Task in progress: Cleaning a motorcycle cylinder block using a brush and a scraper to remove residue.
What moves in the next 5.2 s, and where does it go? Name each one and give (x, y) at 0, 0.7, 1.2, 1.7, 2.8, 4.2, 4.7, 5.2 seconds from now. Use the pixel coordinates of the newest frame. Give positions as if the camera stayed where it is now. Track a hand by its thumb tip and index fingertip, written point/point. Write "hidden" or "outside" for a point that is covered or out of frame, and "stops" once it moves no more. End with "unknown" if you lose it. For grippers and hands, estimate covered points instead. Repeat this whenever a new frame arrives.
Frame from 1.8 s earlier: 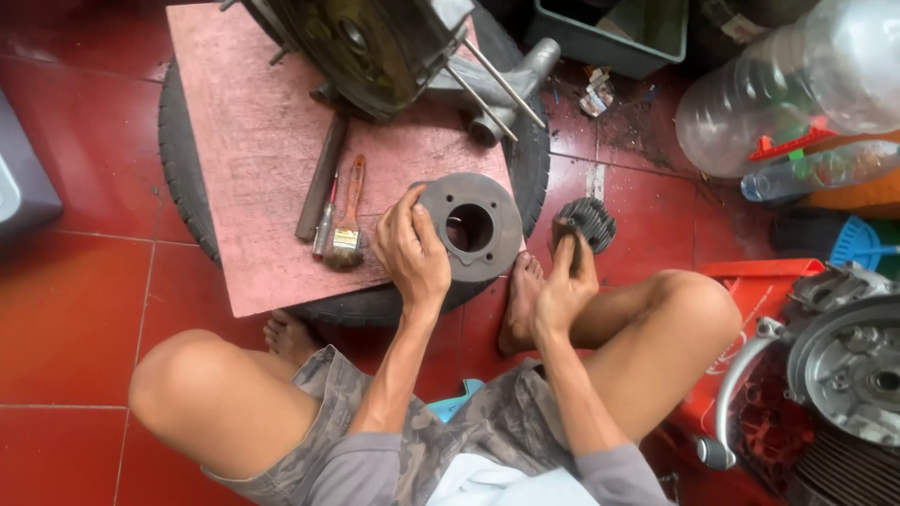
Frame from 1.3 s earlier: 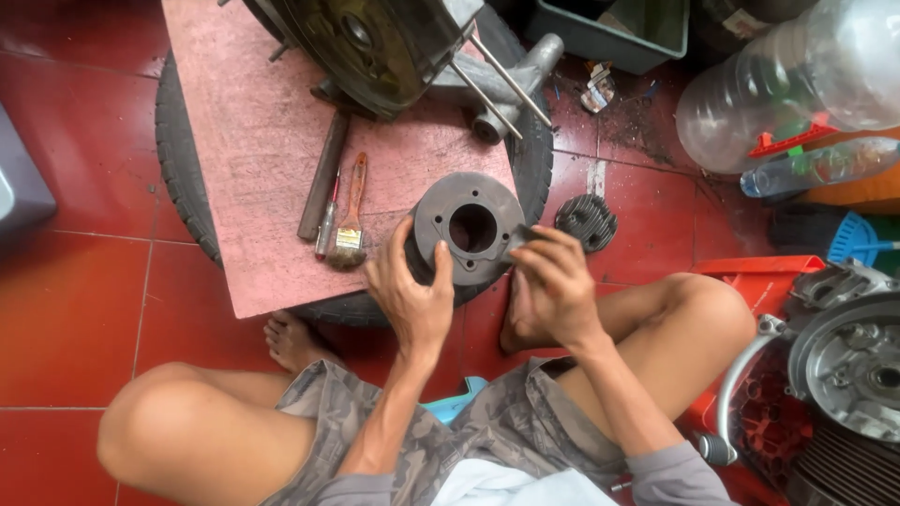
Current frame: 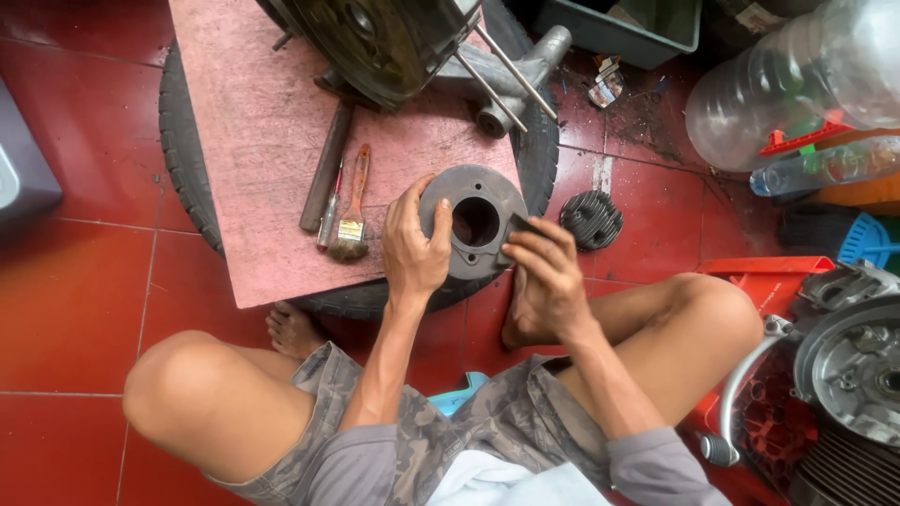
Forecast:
flat dark scraper blade: (515, 233) (513, 233) (517, 223) (518, 221) (523, 237) (547, 232) (541, 225) (506, 259)
left hand: (446, 204)/(433, 177) (445, 206)/(434, 181) (444, 208)/(434, 183) (444, 208)/(433, 184) (446, 206)/(435, 181) (444, 205)/(435, 183) (472, 225)/(443, 182) (461, 230)/(417, 209)
right hand: (515, 250)/(503, 247) (512, 254)/(502, 252) (522, 239)/(505, 240) (518, 237)/(505, 238) (530, 238)/(517, 236) (539, 248)/(530, 241) (545, 232)/(539, 232) (511, 265)/(499, 264)

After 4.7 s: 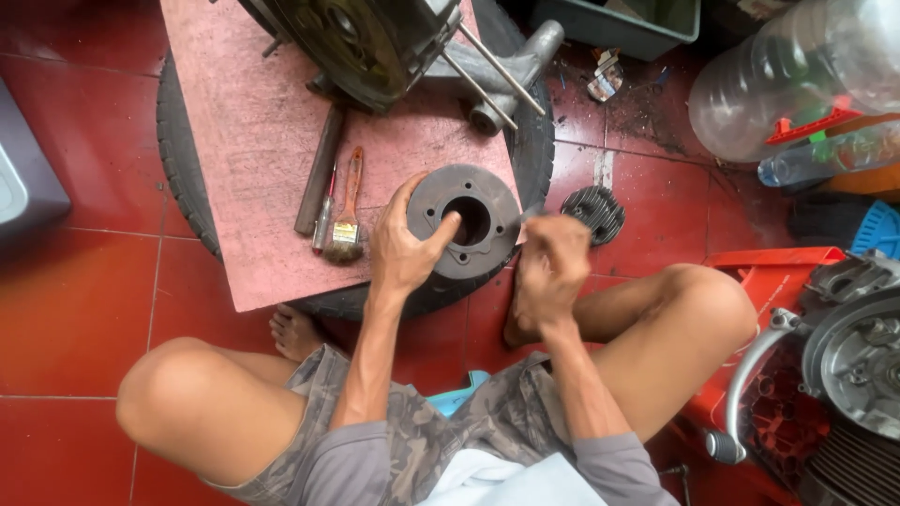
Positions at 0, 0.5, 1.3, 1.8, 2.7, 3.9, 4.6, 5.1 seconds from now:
flat dark scraper blade: (526, 219) (491, 254) (502, 236) (502, 236) (489, 251) (504, 245) (500, 251) (490, 249)
left hand: (458, 221)/(428, 178) (445, 226)/(401, 206) (447, 230)/(394, 211) (447, 231)/(395, 210) (447, 233)/(395, 211) (451, 239)/(401, 217) (448, 217)/(422, 182) (444, 214)/(420, 178)
right hand: (530, 226)/(524, 226) (496, 260)/(484, 259) (496, 246)/(493, 243) (496, 245)/(492, 245) (495, 264)/(484, 266) (497, 257)/(492, 252) (493, 264)/(485, 258) (498, 263)/(483, 256)

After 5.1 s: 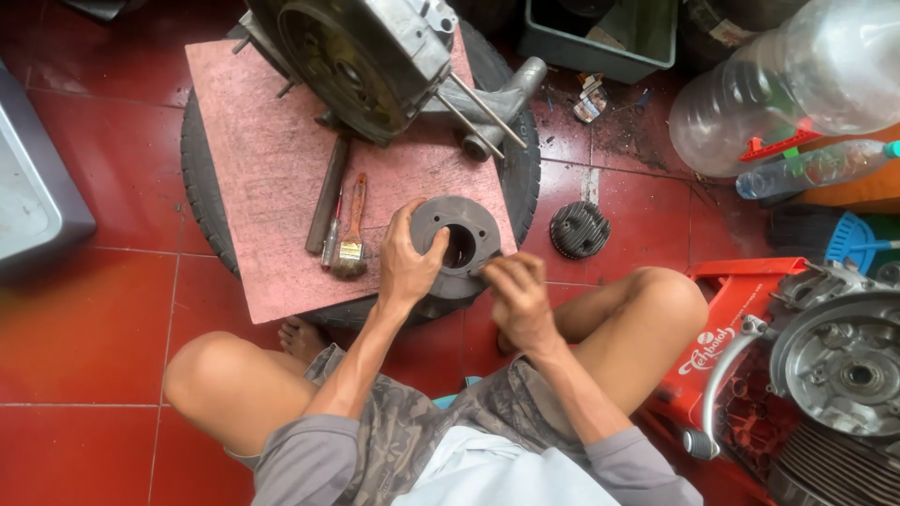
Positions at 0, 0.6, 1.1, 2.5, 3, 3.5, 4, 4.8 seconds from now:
flat dark scraper blade: (488, 263) hidden hidden (563, 282) (548, 271) (534, 261) (503, 251) (532, 251)
orange-handled paintbrush: (353, 229) (353, 229) (353, 229) (579, 215) (553, 235) (527, 200) (480, 188) (515, 191)
left hand: (446, 232)/(425, 201) (440, 230)/(420, 199) (431, 223)/(415, 202) (437, 251)/(431, 221) (390, 235)/(383, 212) (396, 246)/(384, 220) (385, 252)/(377, 233) (392, 255)/(378, 239)
right hand: (495, 276)/(481, 270) (494, 266)/(480, 264) (481, 320)/(462, 314) (560, 210)/(556, 225) (531, 218)/(535, 234) (495, 193)/(503, 202) (448, 192)/(460, 197) (493, 189)/(497, 195)

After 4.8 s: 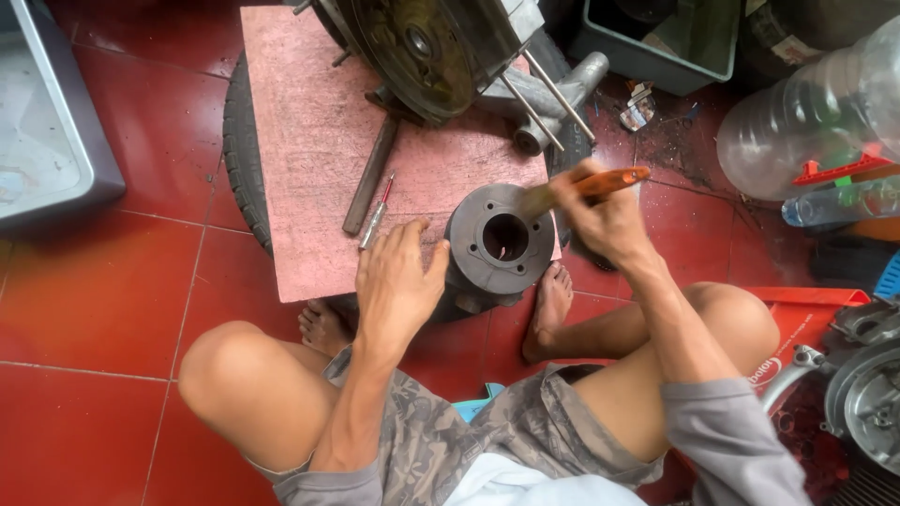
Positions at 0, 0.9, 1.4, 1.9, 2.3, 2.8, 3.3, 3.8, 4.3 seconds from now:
flat dark scraper blade: (591, 253) (585, 271) (582, 281) (564, 332) (595, 311) (568, 294) (553, 284) (596, 279) (560, 273)
orange-handled paintbrush: (581, 188) (598, 284) (615, 238) (586, 279) (383, 166) (413, 209) stops
left hand: (443, 245)/(426, 226) (459, 250)/(438, 228) (457, 249)/(435, 227) (530, 307)/(529, 246) (359, 196)/(354, 201) (450, 219)/(448, 198) (550, 292)/(545, 291) (540, 279)/(534, 282) (464, 233)/(470, 223)
right hand: (554, 184)/(558, 191) (563, 265)/(569, 267) (591, 215)/(594, 227) (557, 269)/(560, 266) (678, 247)/(625, 251) (633, 240)/(594, 258) (575, 280)/(562, 273) (634, 280)/(589, 253) (546, 281)/(539, 264)

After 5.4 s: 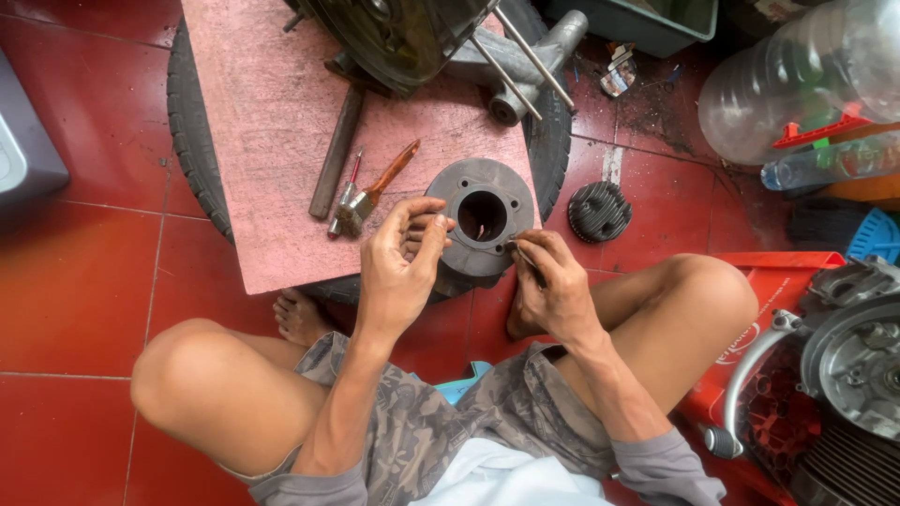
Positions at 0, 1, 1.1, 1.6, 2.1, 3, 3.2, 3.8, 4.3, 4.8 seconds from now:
flat dark scraper blade: (529, 263) (529, 257) (540, 251) (532, 252) (520, 258) (527, 246) (531, 237) (520, 248) (642, 223) (626, 226)
left hand: (442, 219)/(446, 208) (442, 221)/(441, 209) (444, 222)/(441, 211) (445, 223)/(442, 211) (445, 226)/(442, 215) (445, 229)/(441, 216) (448, 231)/(441, 216) (447, 232)/(441, 218) (386, 222)/(380, 190) (384, 203)/(377, 189)
right hand: (513, 251)/(511, 244) (516, 253)/(515, 247) (529, 242)/(528, 235) (529, 248)/(520, 240) (517, 253)/(505, 247) (540, 234)/(510, 238) (546, 229)/(521, 231) (529, 244)/(510, 237) (638, 207)/(636, 209) (619, 214)/(614, 220)

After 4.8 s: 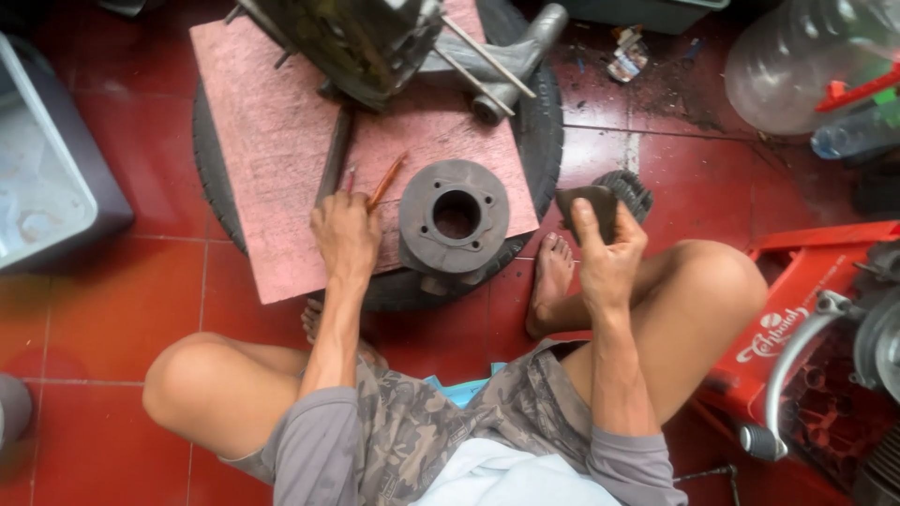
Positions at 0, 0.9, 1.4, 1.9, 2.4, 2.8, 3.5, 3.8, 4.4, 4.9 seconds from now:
flat dark scraper blade: (588, 211) (590, 207) (532, 233) (515, 243) (516, 243) (509, 243) (516, 240) (518, 237) (516, 253) (515, 255)
orange-handled paintbrush: (380, 191) (475, 231) (470, 227) (325, 226) (299, 231) stops
left hand: (377, 216)/(368, 204) (506, 240)/(495, 237) (498, 243)/(484, 241) (380, 227)/(365, 223) (364, 228)/(349, 227) stops
right hand: (579, 199)/(576, 207) (581, 197)/(576, 205) (508, 234)/(522, 222) (495, 238)/(500, 235) (495, 238)/(499, 231) (499, 246)/(493, 234) (499, 245)/(497, 233) (505, 236)/(502, 224) (502, 261)/(498, 246) (505, 269)/(492, 250)

